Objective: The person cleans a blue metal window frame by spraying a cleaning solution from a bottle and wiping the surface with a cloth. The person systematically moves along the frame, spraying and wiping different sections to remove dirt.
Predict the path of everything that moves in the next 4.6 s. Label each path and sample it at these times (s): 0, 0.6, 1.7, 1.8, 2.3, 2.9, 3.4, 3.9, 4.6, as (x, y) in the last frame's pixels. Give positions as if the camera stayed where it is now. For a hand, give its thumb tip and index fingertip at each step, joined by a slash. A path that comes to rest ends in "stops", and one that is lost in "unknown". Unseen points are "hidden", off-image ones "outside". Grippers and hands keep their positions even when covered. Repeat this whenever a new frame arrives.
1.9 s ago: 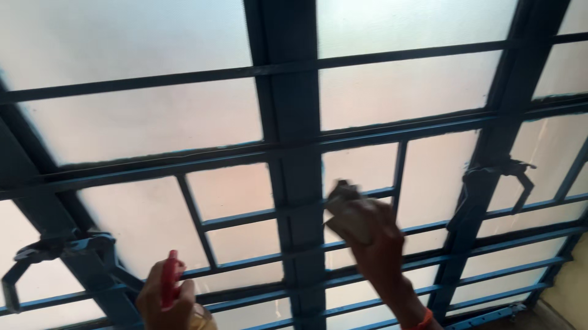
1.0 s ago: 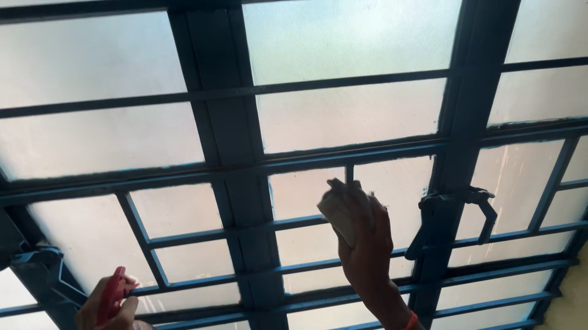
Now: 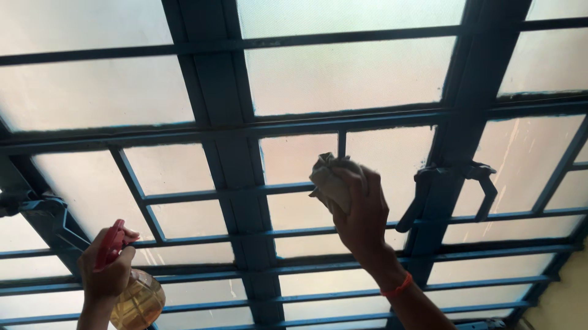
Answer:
amber spray bottle with red trigger: (127, 275) (127, 279) (244, 302) (246, 300) (198, 279) (194, 275) (192, 267) (192, 273) (189, 272)
crumpled grey cloth: (336, 182) (337, 216) (344, 220) (344, 221) (328, 229) (259, 226) (235, 216) (236, 243) (226, 234)
left hand: (127, 246)/(127, 230) (130, 249)/(131, 234) (243, 266)/(242, 253) (244, 262)/(242, 249) (193, 240)/(190, 227) (200, 245)/(191, 233) (202, 247)/(187, 227) (200, 249)/(191, 228) (197, 249)/(189, 230)
right hand: (325, 192)/(338, 168) (329, 223)/(340, 205) (329, 233)/(345, 211) (330, 232)/(346, 211) (326, 243)/(327, 226) (261, 236)/(252, 220) (234, 228)/(228, 213) (239, 260)/(225, 252) (219, 255)/(215, 241)

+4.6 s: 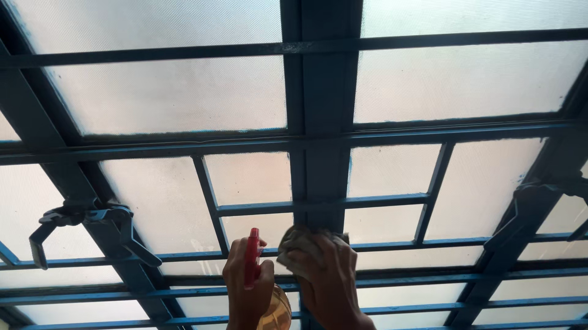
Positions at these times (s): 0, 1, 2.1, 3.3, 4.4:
amber spray bottle with red trigger: (262, 286) (263, 287) (265, 288) (263, 287) (94, 308)
crumpled grey cloth: (305, 248) (367, 236) (387, 244) (370, 226) (229, 239)
left hand: (268, 261)/(260, 241) (270, 259)/(261, 239) (270, 259)/(261, 238) (266, 259)/(261, 241) (96, 278)/(89, 261)
right hand: (297, 269)/(295, 255) (355, 245)/(374, 223) (376, 259)/(390, 230) (347, 233)/(385, 208) (220, 259)/(225, 229)

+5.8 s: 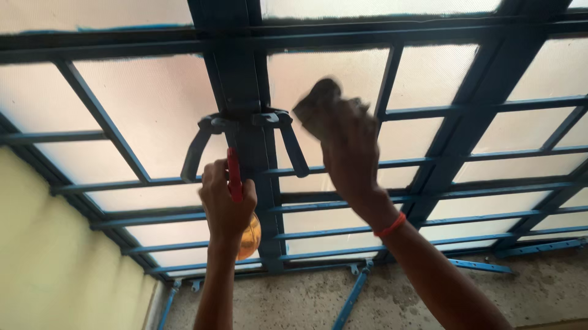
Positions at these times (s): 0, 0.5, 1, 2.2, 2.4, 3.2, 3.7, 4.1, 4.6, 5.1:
crumpled grey cloth: (323, 110) (316, 153) (323, 145) (347, 146) (326, 139) (422, 146) (405, 160) (419, 144) (407, 158) (396, 165)
right hand: (323, 134)/(326, 103) (326, 167)/(307, 154) (306, 164)/(304, 140) (345, 164)/(349, 137) (327, 157)/(319, 127) (421, 154)/(446, 132) (396, 168)/(413, 147) (413, 136)/(438, 126) (399, 168)/(415, 147) (384, 172)/(401, 156)

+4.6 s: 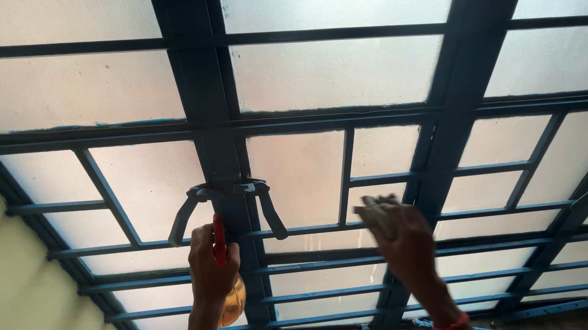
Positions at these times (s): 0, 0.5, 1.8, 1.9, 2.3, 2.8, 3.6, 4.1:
amber spray bottle with red trigger: (226, 270) (225, 273) (224, 272) (223, 271) (229, 284) (377, 293) (418, 288) (445, 275)
crumpled grey cloth: (378, 215) (368, 222) (403, 224) (387, 224) (461, 222) (463, 222) (477, 219) (479, 220)
left hand: (232, 244)/(217, 226) (233, 247)/(220, 231) (230, 246)/(223, 228) (229, 244)/(223, 227) (232, 266)/(229, 246) (380, 275)/(374, 257) (414, 261)/(411, 258) (441, 246)/(439, 246)
right hand: (371, 225)/(383, 205) (359, 229)/(372, 214) (396, 229)/(410, 213) (377, 229)/(394, 213) (443, 226)/(464, 219) (448, 225)/(465, 212) (459, 218)/(475, 210) (465, 225)/(479, 211)

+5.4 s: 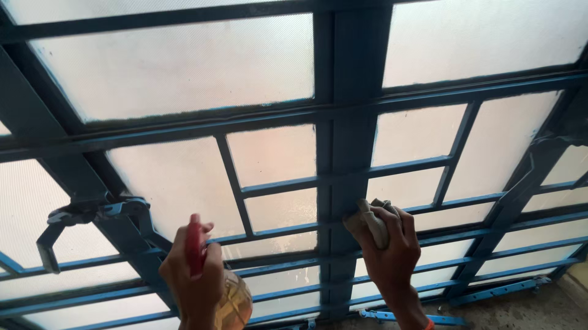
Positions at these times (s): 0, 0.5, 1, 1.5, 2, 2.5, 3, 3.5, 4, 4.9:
amber spray bottle with red trigger: (211, 277) (221, 272) stops
crumpled grey cloth: (371, 222) (262, 229) (277, 252) (291, 252) (287, 248) (274, 247) (387, 211) (281, 227) (315, 215) (313, 222)
left hand: (210, 245)/(204, 224) (223, 239)/(213, 225) (222, 239)/(217, 230) (225, 238)/(218, 228) (225, 241)/(217, 228) (224, 242)/(217, 230) (227, 239)/(215, 225) stops
right hand: (358, 222)/(375, 209) (254, 239)/(261, 223) (277, 259)/(270, 250) (284, 263)/(289, 245) (281, 248)/(305, 241) (262, 256)/(279, 240) (383, 220)/(394, 200) (268, 236)/(275, 216) (314, 218)/(325, 200) (315, 231)/(308, 210)

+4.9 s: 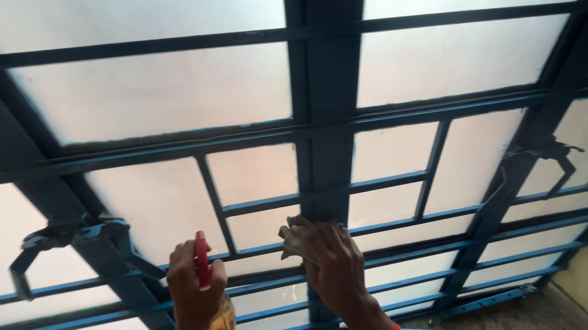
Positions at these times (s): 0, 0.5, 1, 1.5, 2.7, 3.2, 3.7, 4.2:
amber spray bottle with red trigger: (210, 289) (207, 291) (302, 274) (352, 241) (264, 240) (255, 244) (205, 277) (210, 280)
crumpled grey cloth: (301, 238) (389, 220) (390, 222) (393, 225) (311, 184) (349, 180) (290, 182) (267, 220)
left hand: (218, 258)/(205, 244) (212, 260)/(200, 245) (301, 244)/(296, 226) (353, 201)/(344, 181) (264, 199)/(257, 185) (252, 214)/(252, 191) (206, 252)/(196, 236) (217, 254)/(209, 237)
right hand: (304, 247)/(296, 226) (387, 225)/(395, 206) (390, 225)/(398, 207) (390, 229)/(401, 210) (304, 200)/(300, 186) (342, 190)/(343, 171) (288, 198)/(283, 182) (260, 236)/(249, 225)

